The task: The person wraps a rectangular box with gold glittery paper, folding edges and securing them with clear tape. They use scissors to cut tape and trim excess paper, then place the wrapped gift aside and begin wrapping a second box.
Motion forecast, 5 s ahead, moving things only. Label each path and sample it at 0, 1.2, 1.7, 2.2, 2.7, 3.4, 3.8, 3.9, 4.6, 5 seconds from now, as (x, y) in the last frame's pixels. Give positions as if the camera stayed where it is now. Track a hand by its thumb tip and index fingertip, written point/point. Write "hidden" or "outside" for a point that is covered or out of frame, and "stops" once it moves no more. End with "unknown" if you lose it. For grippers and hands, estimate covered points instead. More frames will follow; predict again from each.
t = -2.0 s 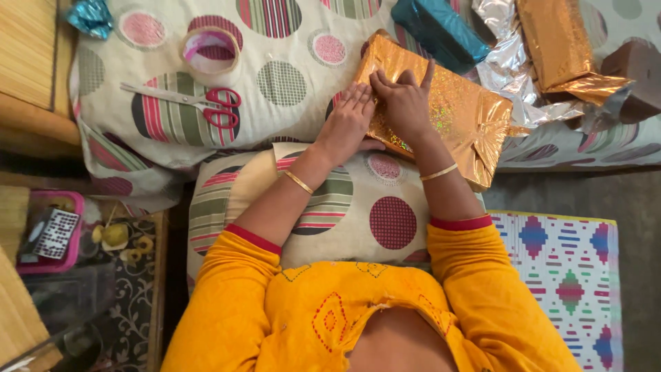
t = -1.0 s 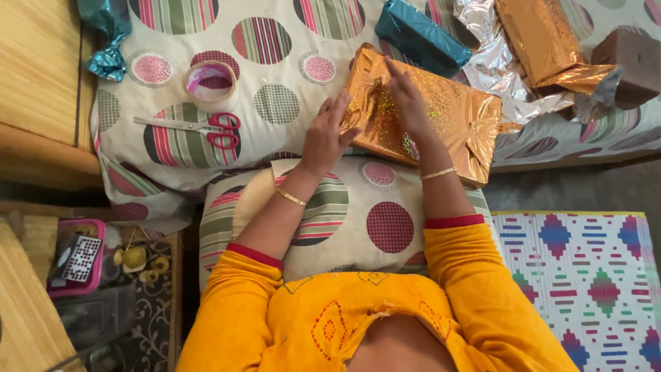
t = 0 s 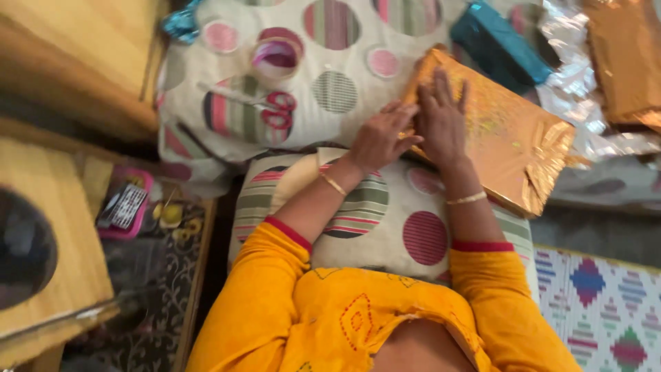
roll of clear tape: (275, 58) (283, 54) (300, 46) (308, 43) stops
red-handled scissors: (258, 103) (258, 103) (258, 103) (258, 103) (269, 106) (307, 128) (302, 119) (297, 113) (285, 101) (287, 102)
left hand: (423, 139)/(415, 105) (239, 80)/(229, 75) (249, 75)/(242, 70) (248, 79)/(240, 73) (256, 72)/(249, 70) (255, 76)/(228, 51) (252, 77)/(224, 50) stops
right hand: (418, 114)/(423, 85) (290, 81)/(299, 59) (313, 67)/(317, 36) (333, 61)/(331, 34) (278, 126)/(273, 99) (321, 149)/(318, 137) (314, 120)/(310, 139) (306, 115)/(302, 134) (292, 108)/(290, 121) (294, 109)/(294, 123)

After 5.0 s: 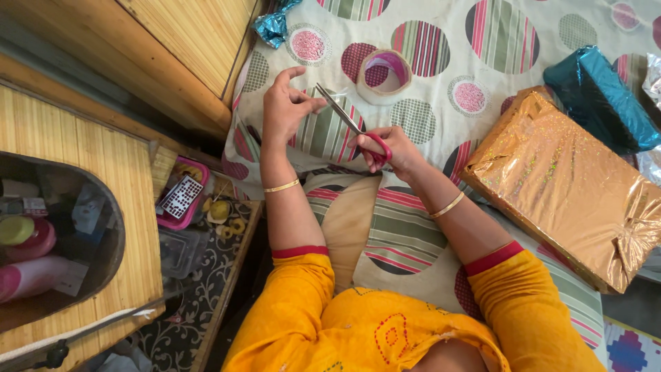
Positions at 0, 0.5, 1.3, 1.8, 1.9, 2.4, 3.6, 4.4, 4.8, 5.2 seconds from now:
large gold-wrapped gift box: (566, 188) (566, 188) (566, 188) (566, 188) (566, 188) (566, 188) (550, 186) stops
small piece of clear tape: (323, 99) (330, 94) (475, 149) (484, 154) (489, 159) (492, 175) (489, 158) hidden hidden hidden
left hand: (323, 102)/(304, 70) (333, 97)/(326, 86) (477, 147)/(475, 143) (474, 146)/(469, 144) (478, 150)/(474, 148) (498, 178)/(507, 178) (461, 206)/(481, 160) (463, 205)/(483, 161) (475, 202)/(479, 166) (486, 205)/(488, 147)
right hand: (360, 135)/(354, 146) (354, 142)/(376, 123) (469, 157)/(464, 153) (491, 165)/(483, 155) (494, 172)/(485, 163) (524, 151)/(484, 160) (499, 153)/(497, 159) (482, 158)/(517, 145) (494, 166)/(535, 158) (487, 147)/(526, 153)

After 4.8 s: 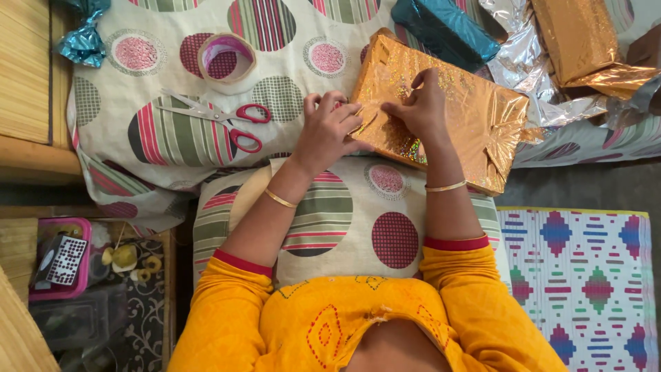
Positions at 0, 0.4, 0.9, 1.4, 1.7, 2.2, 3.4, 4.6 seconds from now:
large gold-wrapped gift box: (439, 111) (441, 108) (442, 109) (438, 110) (441, 110) (432, 99) (501, 103) outside
left hand: (370, 151)/(361, 114) (382, 150)/(364, 92) (382, 151)/(366, 95) (381, 149)/(368, 106) (361, 108)/(347, 92) (366, 88)/(355, 93) (347, 223)/(309, 159) outside
right hand: (384, 106)/(416, 86) (369, 90)/(406, 85) (374, 100)/(411, 87) (371, 112)/(407, 86) (435, 76)/(466, 65) (496, 125)/(491, 133) (539, 156)/(541, 94) (321, 27)/(308, 26)

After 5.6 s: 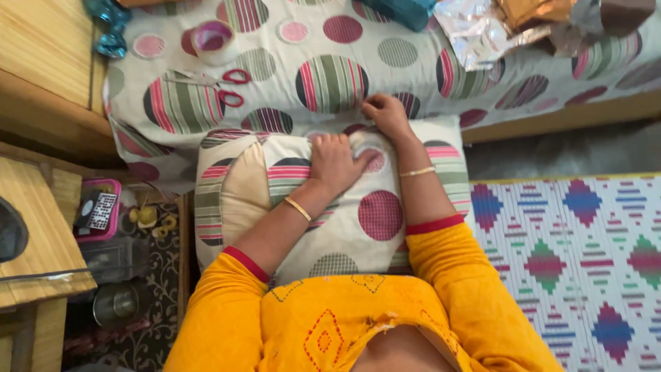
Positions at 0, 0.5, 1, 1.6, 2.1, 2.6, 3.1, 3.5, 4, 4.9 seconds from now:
teal foil-wrapped box: (401, 10) (401, 10) (412, 13) outside stops
gold and silver wrapping sheet: (506, 26) (506, 26) (506, 26) (506, 26) (537, 35) (359, 26) (357, 45) (359, 53) (405, 69) (409, 71)
left hand: (376, 155)/(344, 148) (383, 83)/(372, 54) (378, 65)/(360, 40) (354, 44)/(339, 28) (361, 49)/(360, 42) (324, 37)/(323, 48) (328, 62)/(321, 64) (325, 64)/(318, 60) (328, 67)/(321, 62) (350, 66)/(340, 46)
right hand: (364, 105)/(364, 103) (389, 92)/(396, 82) (422, 44)/(457, 13) (370, 19)/outside (491, 54)/(495, 51) (355, 36)/(358, 49) (367, 72)/(376, 31) (402, 45)/(402, 33) (542, 54)/(548, 41) (503, 80)/(529, 88)

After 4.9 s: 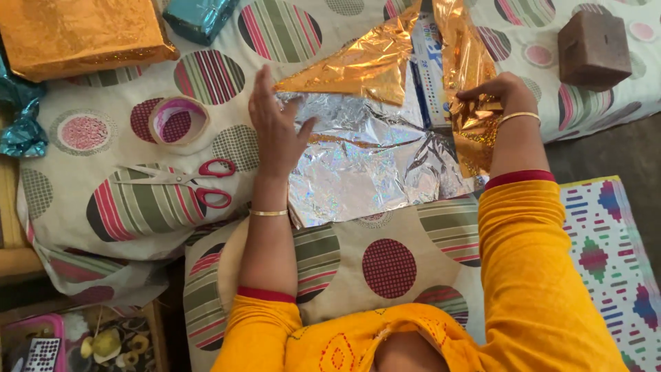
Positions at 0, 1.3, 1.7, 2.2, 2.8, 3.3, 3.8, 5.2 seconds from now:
gold and silver wrapping sheet: (387, 124) (373, 80) (421, 20) (287, 111) (303, 109) (303, 107) (311, 131) (296, 101)
brown wooden money box: (594, 49) (594, 49) (594, 49) (594, 49) (594, 49) (594, 49) (594, 49) outside
left hand: (314, 121)/(298, 100) (291, 94)/(242, 72) (380, 137)/(365, 89) (312, 118)/(310, 101) (306, 73)/(309, 62) (291, 73)/(282, 60) (296, 40)/(277, 25) outside/(307, 5)
right hand: (462, 99)/(483, 100) (450, 17)/(466, 0) (416, 16)/(409, 16) (311, 186)/(301, 186) (408, 99)/(415, 91) (411, 41)/(411, 59) (429, 66)/(430, 63) (403, 55)/outside

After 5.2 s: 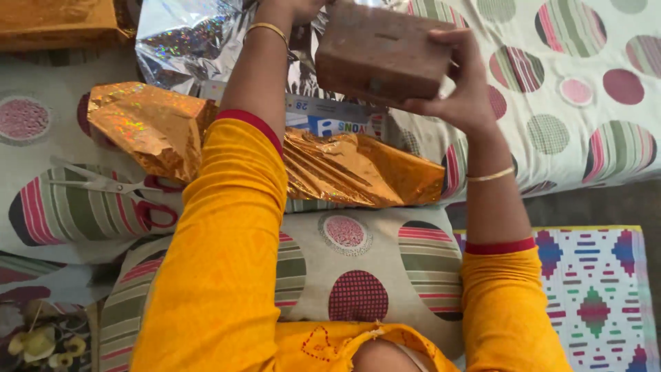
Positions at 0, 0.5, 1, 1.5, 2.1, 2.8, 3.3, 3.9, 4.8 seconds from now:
gold and silver wrapping sheet: (289, 119) (288, 121) (280, 133) (307, 142) (288, 132) (296, 132) (294, 138) (297, 122) (293, 129)
brown wooden money box: (384, 54) (411, 41) (403, 73) stops
left hand: (338, 8)/(317, 10) (323, 55)/(311, 36) (312, 194)/(301, 135) (198, 111)/(154, 86) (131, 132)/(123, 138) (142, 133)/(130, 151) (151, 150)/(104, 149) (258, 125)/(260, 118) (247, 127)/(236, 127)
right hand: (406, 108)/(441, 39) (413, 71)/(452, 22) (488, 54)/(479, 35) (505, 143)/(462, 124) (417, 138)/(416, 142) (426, 132)/(432, 135) (420, 139)/(441, 126) (329, 136)/(340, 128) (339, 144)/(347, 140)

